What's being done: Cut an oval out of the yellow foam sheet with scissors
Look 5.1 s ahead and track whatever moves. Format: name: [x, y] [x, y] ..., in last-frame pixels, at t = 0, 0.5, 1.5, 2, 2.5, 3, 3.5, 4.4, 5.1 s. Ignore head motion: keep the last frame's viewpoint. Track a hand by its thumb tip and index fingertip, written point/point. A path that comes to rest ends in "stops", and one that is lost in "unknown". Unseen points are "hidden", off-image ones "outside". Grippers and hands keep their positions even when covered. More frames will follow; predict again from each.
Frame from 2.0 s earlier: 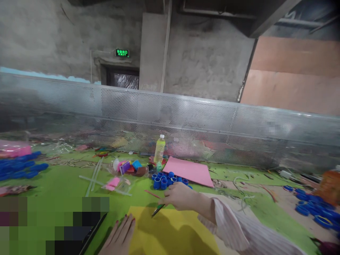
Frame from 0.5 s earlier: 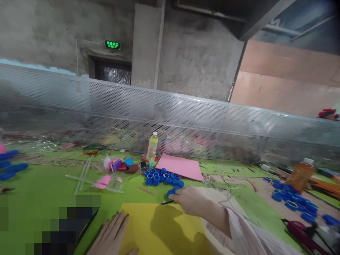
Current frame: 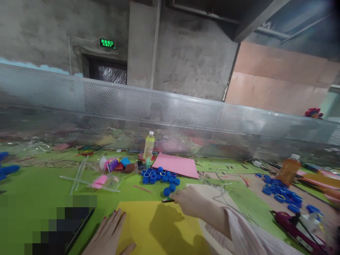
yellow foam sheet: [160, 229] [161, 231] [163, 236] [171, 240] [177, 239] [181, 237] [159, 233] [161, 215] [161, 216]
small green scissors: [169, 200] [175, 204] [181, 208] [184, 207] [184, 207] [182, 206] [163, 196] [160, 210] [162, 204]
left hand: [130, 243]/[122, 216] [131, 242]/[123, 214] [127, 254]/[123, 221] [146, 235]/[151, 206] [170, 245]/[170, 202] [161, 240]/[168, 204] [143, 230]/[149, 193] [147, 233]/[148, 198] [147, 233]/[149, 196]
right hand: [182, 203]/[173, 201] [182, 211]/[182, 206] [187, 217]/[188, 212] [191, 209]/[183, 205] [192, 208]/[182, 204] [190, 208]/[182, 204] [169, 198]/[163, 192] [169, 212]/[161, 207] [169, 206]/[162, 202]

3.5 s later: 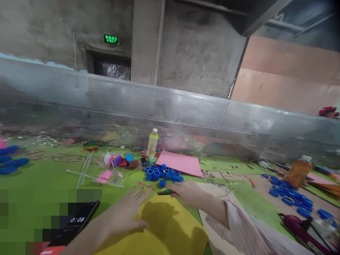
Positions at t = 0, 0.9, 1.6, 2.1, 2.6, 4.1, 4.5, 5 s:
yellow foam sheet: [162, 229] [164, 211] [164, 213] [164, 211] [163, 211] [162, 213] [163, 215] [168, 218]
small green scissors: [167, 193] [164, 206] [165, 200] [166, 199] [166, 200] [164, 201] [163, 201] [163, 198]
left hand: [147, 226]/[153, 190] [150, 229]/[151, 194] [150, 229]/[152, 192] [149, 229]/[151, 207] [145, 228]/[157, 203] [146, 228]/[156, 199] [146, 226]/[155, 201] [140, 227]/[155, 200]
right hand: [173, 195]/[166, 189] [172, 209]/[165, 204] [172, 203]/[165, 199] [173, 202]/[166, 197] [174, 203]/[167, 198] [173, 206]/[166, 198] [171, 205]/[166, 200] [170, 198]/[169, 200]

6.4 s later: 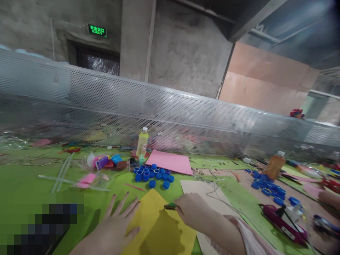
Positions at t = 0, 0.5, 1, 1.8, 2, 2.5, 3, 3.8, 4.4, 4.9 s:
yellow foam sheet: [158, 228] [172, 235] [174, 231] [150, 227] [149, 230] [149, 230] [148, 231] [148, 237] [147, 242] [150, 244]
small green scissors: [171, 206] [171, 205] [168, 203] [146, 203] [145, 203] [145, 203] [148, 203] [160, 204] [168, 209] [173, 217]
left hand: [140, 225]/[141, 202] [160, 237]/[151, 213] [162, 230]/[160, 202] [135, 233]/[133, 203] [136, 233]/[133, 202] [135, 233]/[134, 201] [134, 231]/[135, 202] [136, 229]/[130, 203] [137, 229]/[129, 203] [134, 236]/[124, 209]
right hand: [180, 207]/[179, 212] [179, 204]/[177, 206] [175, 199]/[175, 201] [152, 203]/[147, 201] [151, 204]/[145, 202] [153, 201]/[147, 200] [155, 203]/[157, 201] [169, 202]/[168, 207] [177, 210]/[176, 215] [183, 221]/[182, 227]

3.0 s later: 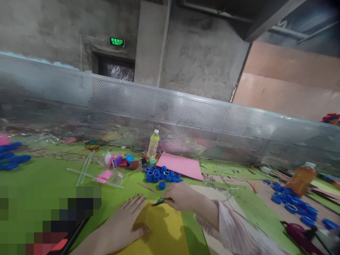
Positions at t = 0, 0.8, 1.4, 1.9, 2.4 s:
yellow foam sheet: [158, 229] [158, 235] [157, 240] [160, 243] [157, 242]
small green scissors: [159, 202] [171, 204] [178, 211] [182, 219] [183, 217]
left hand: [145, 227]/[146, 200] [147, 225]/[142, 201] [148, 225]/[141, 200] [145, 232]/[137, 205] [168, 234]/[175, 208]
right hand: [166, 203]/[167, 202] [179, 204]/[178, 209] [187, 213]/[186, 218] [193, 225]/[191, 230] [194, 220]/[191, 223]

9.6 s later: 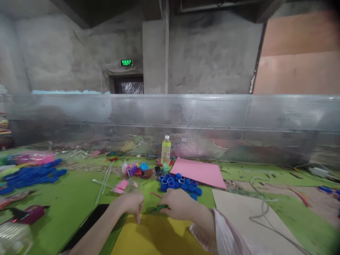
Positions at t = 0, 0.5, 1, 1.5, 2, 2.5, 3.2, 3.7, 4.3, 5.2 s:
yellow foam sheet: [158, 237] [154, 243] [150, 234] [148, 237] [147, 236] [147, 239] [149, 240] [153, 241] [156, 242] [158, 241]
small green scissors: [156, 209] [155, 220] [154, 219] [152, 221] [153, 217] [151, 216] [155, 213] [159, 214] [165, 214] [184, 219]
left hand: [141, 217]/[138, 215] [144, 220]/[141, 217] [145, 217]/[144, 211] [144, 216]/[144, 211] [144, 216]/[143, 211] [141, 219]/[142, 212] [145, 221]/[147, 211] [143, 221]/[144, 214] stops
right hand: [161, 211]/[161, 211] [162, 222]/[158, 220] [159, 221]/[155, 219] [157, 223]/[152, 219] [157, 220]/[156, 217] [157, 218]/[157, 216] [159, 216]/[158, 212] [163, 216]/[164, 214] [171, 216]/[170, 214] [191, 223]/[191, 224]

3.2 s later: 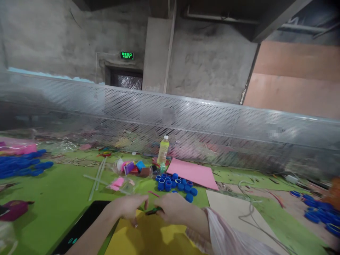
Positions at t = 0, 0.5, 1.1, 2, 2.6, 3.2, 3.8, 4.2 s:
yellow foam sheet: [151, 237] [154, 237] [157, 238] [159, 237] [168, 241] [170, 241] [174, 242] [174, 244]
small green scissors: [154, 211] [158, 212] [164, 211] [183, 217] [185, 220] [185, 211] [191, 244] [191, 249]
left hand: [144, 218]/[145, 209] [141, 219]/[142, 212] [140, 220]/[141, 213] [138, 220]/[141, 211] [166, 235]/[176, 208] [166, 238]/[174, 214] [166, 252]/[174, 218] outside/[176, 219]
right hand: [158, 213]/[157, 210] [162, 214]/[163, 212] [170, 214]/[169, 212] [190, 220]/[189, 221] [194, 228]/[190, 224] [190, 215]/[188, 211] outside/[193, 240] outside/[187, 239]

